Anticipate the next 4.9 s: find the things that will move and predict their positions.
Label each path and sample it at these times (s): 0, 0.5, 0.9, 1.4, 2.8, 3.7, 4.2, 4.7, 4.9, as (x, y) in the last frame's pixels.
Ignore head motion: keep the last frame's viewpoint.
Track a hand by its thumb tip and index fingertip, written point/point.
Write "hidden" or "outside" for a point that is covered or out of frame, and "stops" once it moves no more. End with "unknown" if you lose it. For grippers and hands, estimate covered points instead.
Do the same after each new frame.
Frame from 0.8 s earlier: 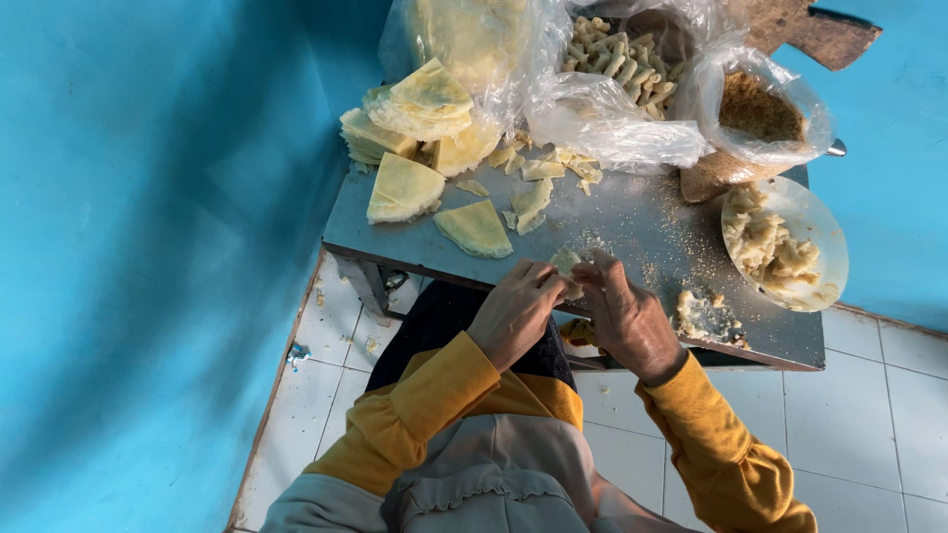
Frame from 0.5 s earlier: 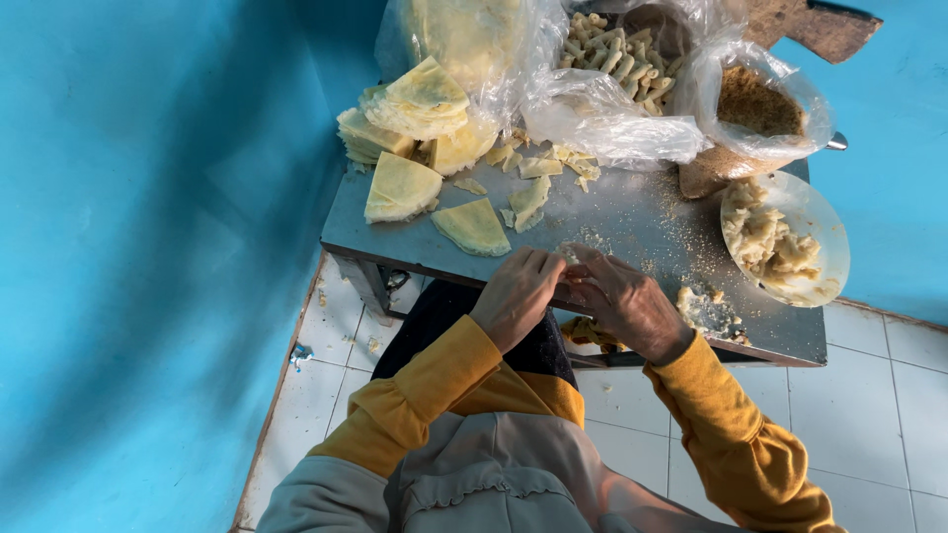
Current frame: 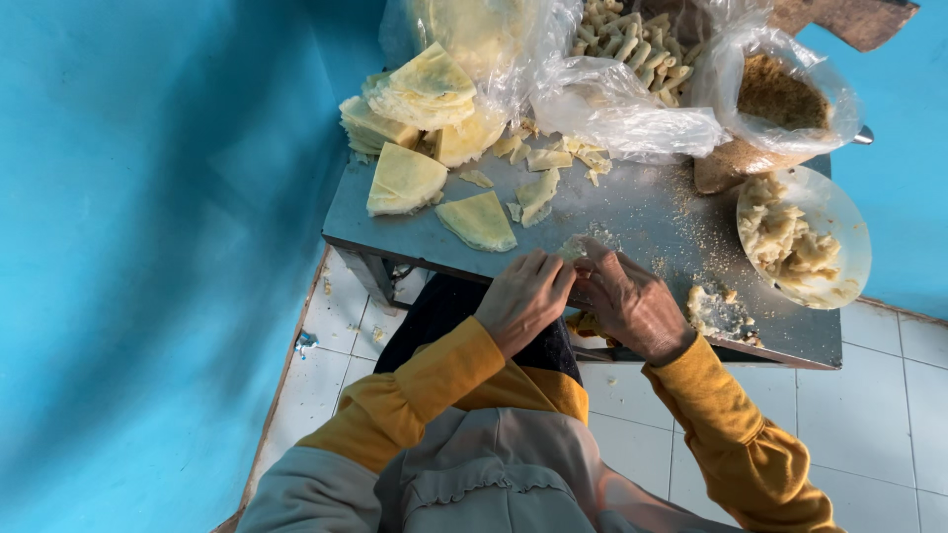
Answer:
thin pale yellow pastry wrapper: (572, 252) (576, 244) (577, 233) (570, 233) hidden hidden (670, 176) hidden hidden
thin pale yellow pastry wrapper: (477, 221) (477, 221) (477, 221) (477, 221) (478, 211) (476, 205) (490, 221) (580, 258) (573, 266)
left hand: (556, 286)/(561, 270) (555, 268)/(557, 255) (557, 262)/(559, 247) (576, 253)/(556, 202) (454, 214)/(457, 175) (464, 218)/(456, 174) (476, 226)/(479, 199) (553, 294)/(552, 277) (552, 296)/(550, 279)
right hand: (588, 275)/(586, 241) (590, 260)/(586, 217) (589, 246)/(595, 209) (591, 260)/(587, 210) (485, 225)/(494, 172) (494, 215)/(498, 166) (665, 207)/(672, 189) (761, 310)/(748, 276) (762, 342)/(720, 305)

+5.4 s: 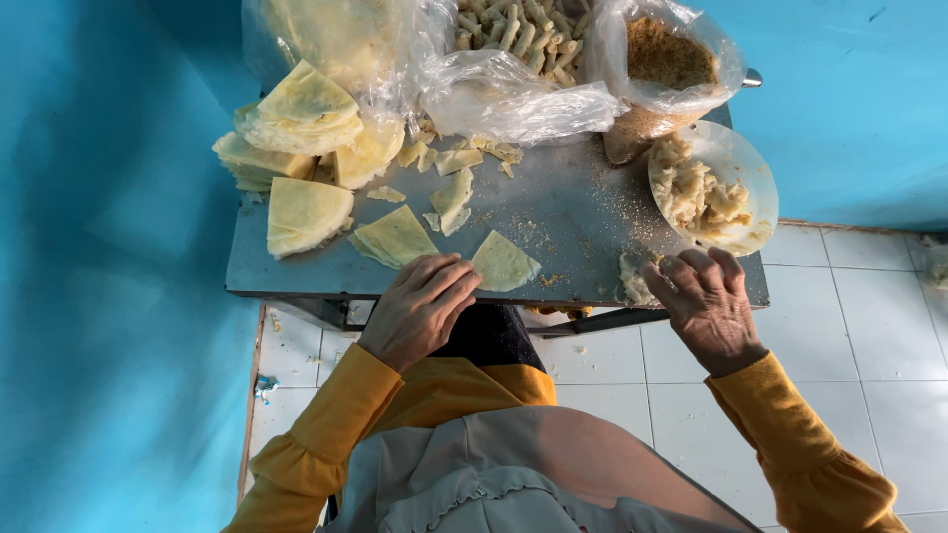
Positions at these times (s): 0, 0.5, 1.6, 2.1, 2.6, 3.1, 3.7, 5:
left hand: (473, 299)/(477, 276) (477, 296)/(483, 276) (476, 297)/(483, 278) (472, 302)/(481, 280) (472, 279)/(463, 267) (474, 277)/(461, 268) (490, 272)/(489, 261) (490, 256)/(491, 250)
right hand: (674, 289)/(646, 268) (528, 277)/(503, 236) (580, 236)/(545, 242) (612, 22)/(617, 2) (662, 27)/(682, 25) (498, 264)/(504, 240) (547, 251)/(546, 234) (520, 247)/(511, 215)

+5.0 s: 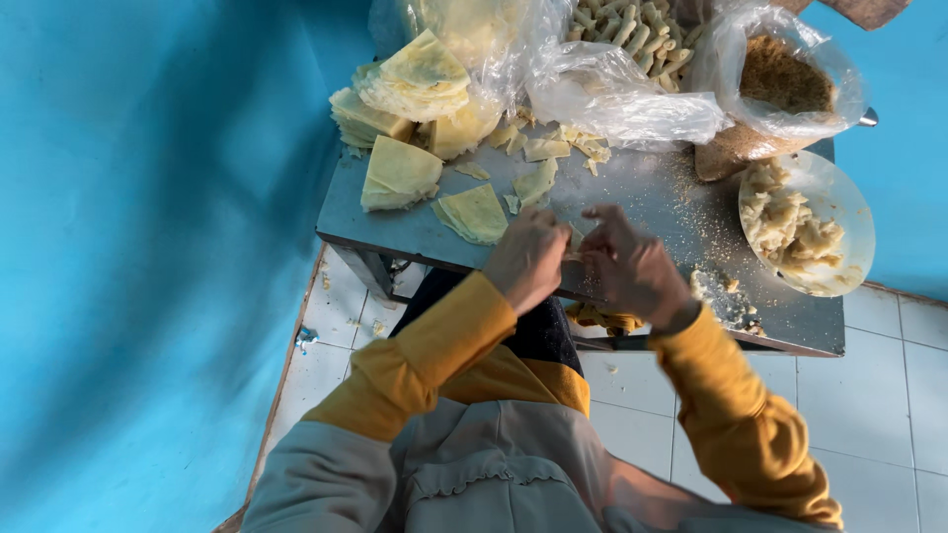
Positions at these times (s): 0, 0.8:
right hand: (589, 248)/(587, 214) (592, 233)/(599, 194)

